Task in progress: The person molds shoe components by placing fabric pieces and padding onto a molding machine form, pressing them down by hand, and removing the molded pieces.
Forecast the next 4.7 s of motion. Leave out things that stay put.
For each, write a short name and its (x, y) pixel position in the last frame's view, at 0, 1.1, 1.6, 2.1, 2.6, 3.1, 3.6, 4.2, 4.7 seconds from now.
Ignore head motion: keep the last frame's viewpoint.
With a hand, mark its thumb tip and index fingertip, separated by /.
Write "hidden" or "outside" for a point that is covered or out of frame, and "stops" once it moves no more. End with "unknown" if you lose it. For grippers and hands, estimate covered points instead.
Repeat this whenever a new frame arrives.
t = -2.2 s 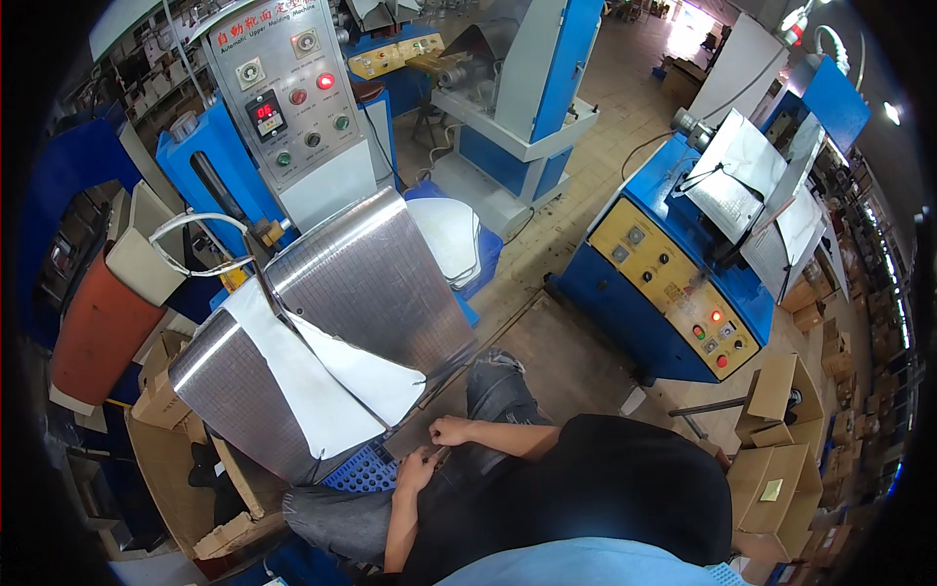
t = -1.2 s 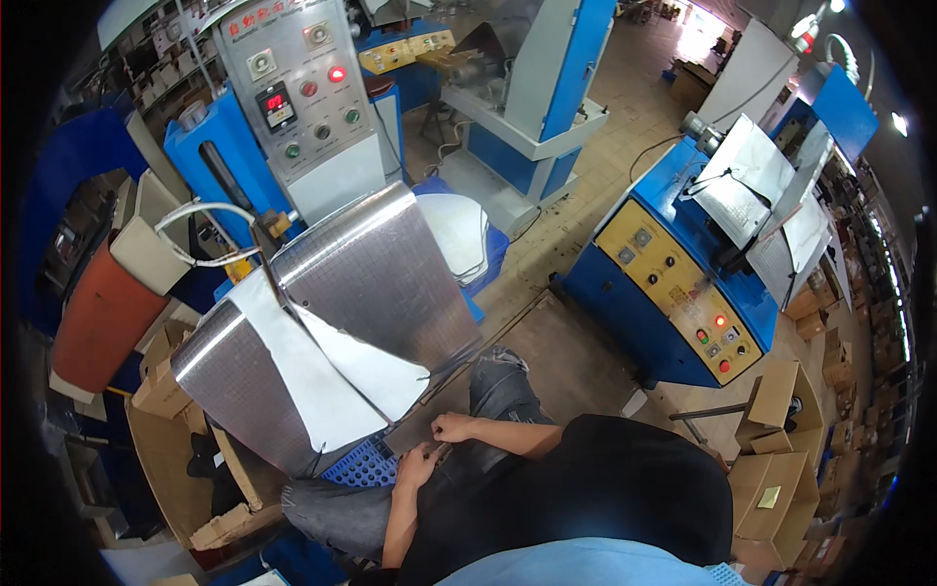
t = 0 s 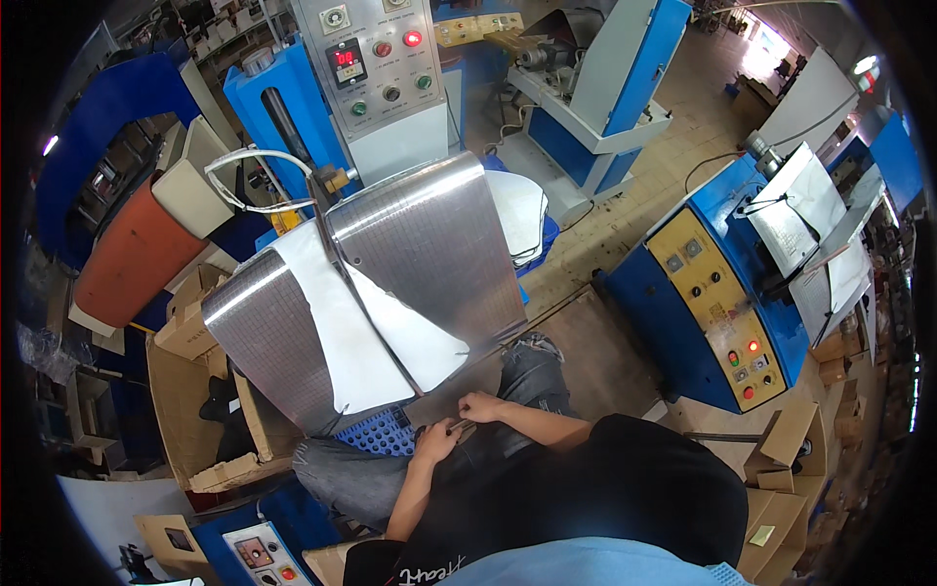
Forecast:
molded black shoe upper: hidden (298, 243) (305, 268) (197, 409) hidden hidden hidden hidden hidden
flat black fabric piece with white backing: (515, 209) (515, 209) (515, 209) (515, 209) (515, 209) (516, 208) (513, 197) (410, 198) (407, 229)
left hand: (462, 430)/(456, 421) (305, 320)/(294, 306) (306, 301)/(312, 304) (182, 436)/(185, 443) (322, 475)/(303, 478) (321, 475)/(302, 481) (320, 469)/(300, 476) (326, 473)/(305, 478) unknown
right hand: (461, 415)/(461, 412) (466, 409)/(465, 411) (471, 400)/(469, 404) (468, 406)/(466, 411) (538, 332)/(536, 333) (538, 238)/(543, 234) (528, 205)/(531, 206) (514, 191)/(481, 178) (486, 205)/(449, 180)

